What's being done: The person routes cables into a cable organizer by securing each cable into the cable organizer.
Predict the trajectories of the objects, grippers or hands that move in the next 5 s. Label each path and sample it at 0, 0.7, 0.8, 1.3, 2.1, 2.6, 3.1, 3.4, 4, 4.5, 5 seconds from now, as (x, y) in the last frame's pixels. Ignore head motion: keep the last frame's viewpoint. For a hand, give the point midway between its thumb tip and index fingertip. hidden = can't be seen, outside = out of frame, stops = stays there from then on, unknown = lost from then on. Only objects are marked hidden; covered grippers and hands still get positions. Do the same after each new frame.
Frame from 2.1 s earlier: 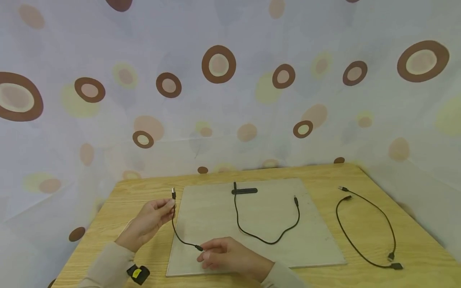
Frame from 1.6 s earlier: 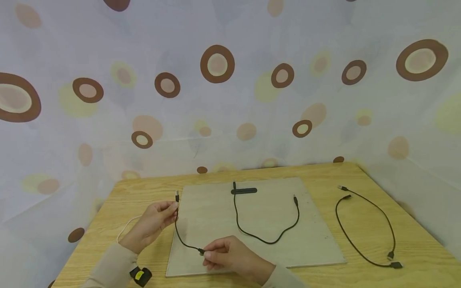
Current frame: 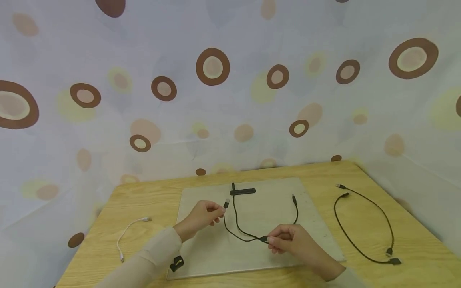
short black USB cable: (230, 232) (245, 218) (246, 216) (246, 207) (247, 204) (246, 203) (245, 205) (244, 205) (244, 206) stops
long black USB cable: (256, 238) (256, 238) (256, 238) (256, 238) (256, 238) (268, 240) stops
left hand: (230, 209) (240, 194) (241, 192) (242, 188) stops
right hand: (271, 236) (279, 227) (279, 225) (275, 218) (271, 216) stops

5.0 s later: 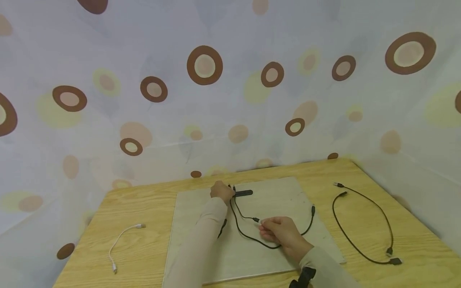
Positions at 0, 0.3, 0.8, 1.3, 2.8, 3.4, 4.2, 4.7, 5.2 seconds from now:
long black USB cable: (265, 245) (265, 245) (265, 245) (268, 246) (254, 258) (260, 258) (263, 259) (254, 260) (254, 260)
left hand: (236, 190) (237, 189) (239, 190) (241, 196) (245, 226) (246, 227) (247, 228) (240, 222) (195, 211)
right hand: (265, 219) (265, 219) (266, 217) (296, 215) (289, 218) (292, 218) (324, 210) (310, 229) (270, 250)

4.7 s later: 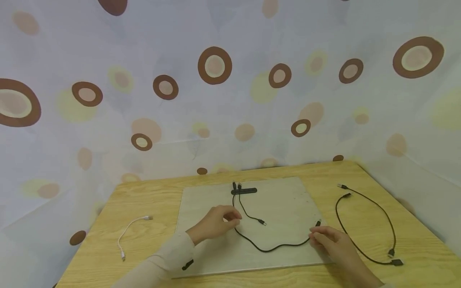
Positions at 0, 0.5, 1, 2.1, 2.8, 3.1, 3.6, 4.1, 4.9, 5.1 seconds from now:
short white USB cable: (125, 230) (125, 230) (125, 230) (118, 248) (125, 239) (130, 242) (135, 247) (137, 247) stops
left hand: (244, 217) (201, 206) (165, 203) (153, 214) (153, 218) (152, 220) (153, 224) stops
right hand: (313, 227) (273, 245) (246, 255) (223, 261) (215, 252) (203, 252) (172, 260) (168, 263) (169, 256) (171, 253)

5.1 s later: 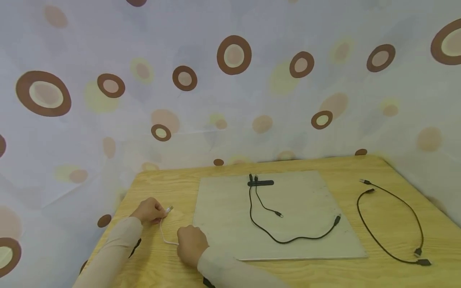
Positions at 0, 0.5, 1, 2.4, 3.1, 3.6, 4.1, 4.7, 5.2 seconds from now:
short white USB cable: (162, 236) (166, 235) (167, 233) (217, 210) (259, 199) (272, 198) (276, 197) (273, 199) (272, 200)
left hand: (173, 213) (173, 213) (174, 211) (210, 183) (246, 179) (261, 175) (268, 175) (267, 180) (266, 179)
right hand: (190, 241) (191, 244) (190, 242) (244, 211) (291, 210) (302, 212) (301, 212) (295, 210) (293, 209)

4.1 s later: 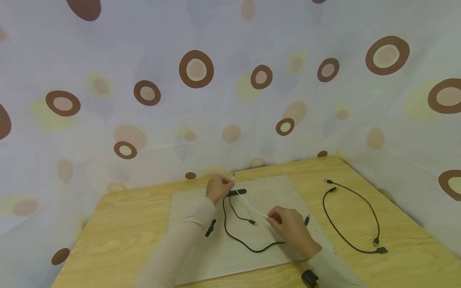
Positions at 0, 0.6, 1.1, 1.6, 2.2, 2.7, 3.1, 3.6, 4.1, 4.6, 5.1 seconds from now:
short white USB cable: (247, 204) (245, 204) (245, 205) (243, 206) (242, 205) (243, 204) (243, 204) (244, 203) (244, 206) (238, 204) (238, 204)
left hand: (239, 182) (238, 188) (238, 186) (237, 185) (237, 188) (235, 188) (235, 188) (237, 188) (237, 188) (239, 188) (270, 210)
right hand: (271, 216) (266, 215) (264, 214) (264, 214) (264, 214) (267, 215) (267, 215) (269, 215) (271, 217) (272, 207) (324, 184)

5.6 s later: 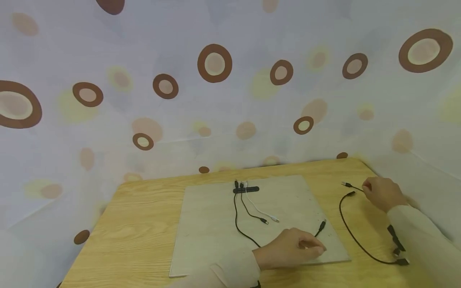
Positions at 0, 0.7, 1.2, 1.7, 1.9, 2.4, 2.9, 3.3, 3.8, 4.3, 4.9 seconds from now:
medium black USB cable: (360, 190) (362, 192) (365, 195) (358, 192) (356, 191) (355, 192) (397, 253) (405, 234) (405, 205) (394, 200) (368, 201)
left hand: (325, 245) (332, 262) (336, 267) (335, 269) (334, 269) (333, 270) (334, 270) (331, 268) (327, 265) (321, 261) (324, 246)
right hand: (363, 187) (366, 195) (364, 189) (359, 190) (356, 192) (358, 193) (368, 189) (377, 173) (383, 158) (380, 150) (354, 152)

